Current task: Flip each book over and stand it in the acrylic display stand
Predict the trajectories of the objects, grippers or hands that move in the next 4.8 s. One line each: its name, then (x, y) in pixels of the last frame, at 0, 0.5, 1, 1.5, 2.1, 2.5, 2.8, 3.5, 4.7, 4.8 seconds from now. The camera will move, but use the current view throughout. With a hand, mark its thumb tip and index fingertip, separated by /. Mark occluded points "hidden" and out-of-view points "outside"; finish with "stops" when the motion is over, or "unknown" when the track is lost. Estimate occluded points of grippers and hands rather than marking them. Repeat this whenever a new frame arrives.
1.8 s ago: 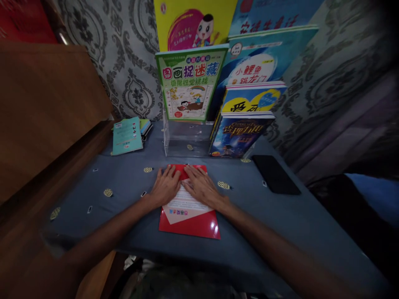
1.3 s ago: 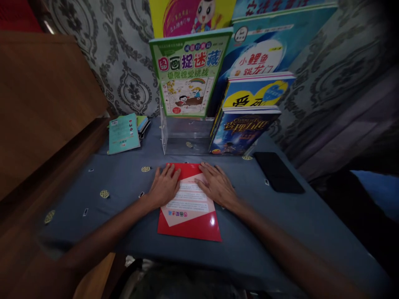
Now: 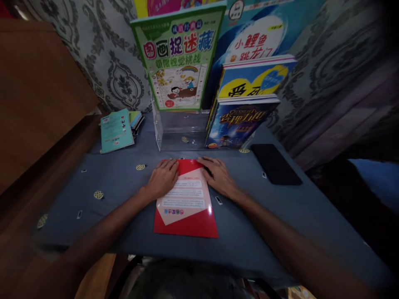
red picture book: (185, 196) (184, 194) (184, 194) (185, 194) (181, 195) (179, 195) (178, 197) (183, 249) (185, 189) (185, 189)
left hand: (177, 172)/(180, 164) (199, 179)/(206, 172) (200, 201)/(212, 197) (200, 240)/(217, 236) (197, 239)/(209, 237) (180, 241)/(190, 237) (150, 237)/(161, 232) (134, 296)/(156, 286) (163, 170)/(166, 166) (162, 171)/(166, 165)
right hand: (202, 169)/(194, 160) (206, 167)/(196, 157) (200, 169)/(196, 158) (197, 172)/(195, 159) (210, 219)/(197, 199) (212, 233)/(197, 214) (212, 233)/(195, 217) (250, 291)/(227, 274) (177, 180)/(170, 165) (165, 175)/(159, 161)

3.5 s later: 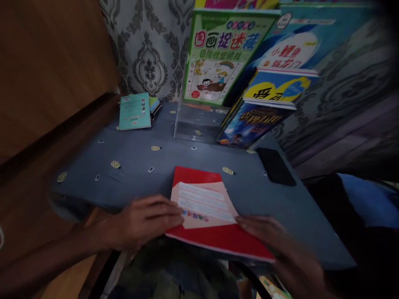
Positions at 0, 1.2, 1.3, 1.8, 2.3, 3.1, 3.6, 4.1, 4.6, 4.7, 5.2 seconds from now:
red picture book: (204, 206) (197, 171) (196, 172) (195, 172) (195, 172) (198, 172) (198, 170) (198, 170) (194, 165) (197, 166) (192, 167)
left hand: (168, 229)/(186, 223) (179, 153)/(181, 150) (178, 153)/(180, 149) (179, 153)/(182, 148) (178, 156)/(182, 151) (172, 194)/(177, 191) (174, 194)/(178, 192) (170, 193)/(177, 190) (172, 165)/(174, 165) (187, 165)/(189, 164) (215, 169)/(211, 162)
right hand: (253, 243)/(239, 226) (193, 161)/(187, 149) (182, 156)/(177, 143) (202, 154)/(200, 145) (208, 156)/(204, 147) (213, 163)/(207, 153) (203, 225)/(190, 205) (206, 204)/(198, 189) (185, 206)/(179, 191) (193, 199)/(185, 192) (233, 148)/(227, 143)

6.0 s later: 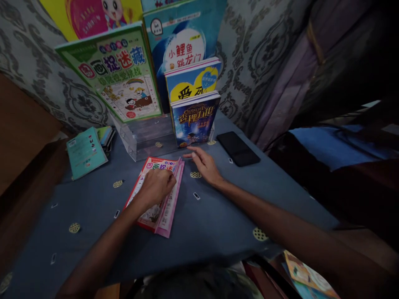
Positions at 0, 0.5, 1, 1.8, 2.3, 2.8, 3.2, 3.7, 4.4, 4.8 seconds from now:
red picture book: (157, 193) (156, 193) (155, 193) (149, 189) (146, 187) (144, 188) (144, 189) (146, 189) (146, 190) (150, 187)
left hand: (171, 177)/(169, 185) (175, 178)/(171, 184) (179, 183)/(175, 183) (165, 222)/(168, 196) (161, 218)/(165, 210) (156, 213)/(161, 208) (161, 218)/(165, 212) (163, 168)/(165, 161) (131, 175)/(135, 167) (131, 175)/(135, 167)
right hand: (191, 153)/(186, 148) (187, 159)/(181, 153) (183, 164)/(179, 162) (165, 165)/(161, 162) (164, 168)/(159, 165) (171, 193)/(162, 191) (176, 226)/(163, 220) (178, 225)/(164, 219) (174, 220)/(162, 215) (160, 169)/(156, 162)

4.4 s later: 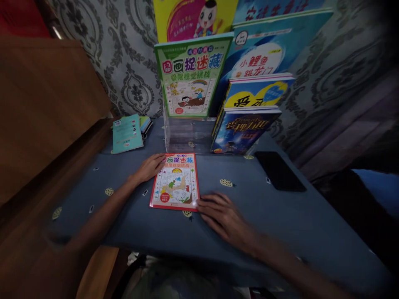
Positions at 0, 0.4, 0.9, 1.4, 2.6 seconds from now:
left hand: (164, 164)/(167, 157) (164, 164)/(167, 157) (163, 165)/(166, 159) (156, 218)/(164, 209) (163, 168)/(162, 164)
right hand: (202, 215)/(190, 207) (192, 166)/(188, 159) (204, 230)/(189, 216) (203, 229)/(189, 216) (191, 179)/(186, 170)

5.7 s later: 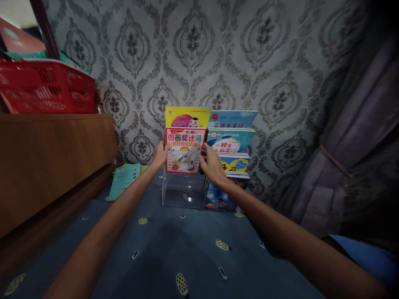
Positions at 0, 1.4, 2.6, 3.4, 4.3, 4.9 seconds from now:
teal paperback book: (123, 180) (123, 180) (126, 180) (126, 177) (130, 214) (140, 238)
left hand: (167, 145)/(168, 146) (168, 151)/(169, 149) (131, 195)/(129, 188) (133, 184)/(131, 182) (130, 204)/(128, 196) (140, 229)/(137, 212)
right hand: (200, 155)/(199, 141) (197, 161)/(195, 148) (191, 234)/(184, 228) (191, 235)/(183, 231) stops

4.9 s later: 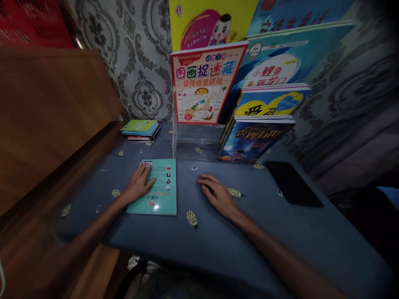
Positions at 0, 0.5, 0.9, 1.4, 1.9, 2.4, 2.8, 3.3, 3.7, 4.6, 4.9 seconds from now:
teal paperback book: (155, 186) (186, 196) (196, 197) (196, 196) (196, 196) (196, 196) (198, 196) stops
left hand: (154, 179)/(150, 166) (181, 188)/(177, 172) (184, 180)/(187, 171) (180, 178)/(183, 173) (181, 178)/(184, 171) (188, 181)/(189, 171) (193, 183)/(195, 170) (209, 186)/(216, 176) (213, 196)/(223, 189) (217, 241)/(236, 238) (211, 235)/(230, 229)
right hand: (203, 186)/(194, 182) (204, 184)/(198, 178) (210, 184)/(202, 178) (181, 177)/(176, 167) (200, 182)/(199, 170) (207, 182)/(206, 169) (210, 181)/(205, 170) (220, 171)/(214, 161) (219, 173)/(211, 163) (217, 174)/(211, 164) (215, 177)/(210, 165)

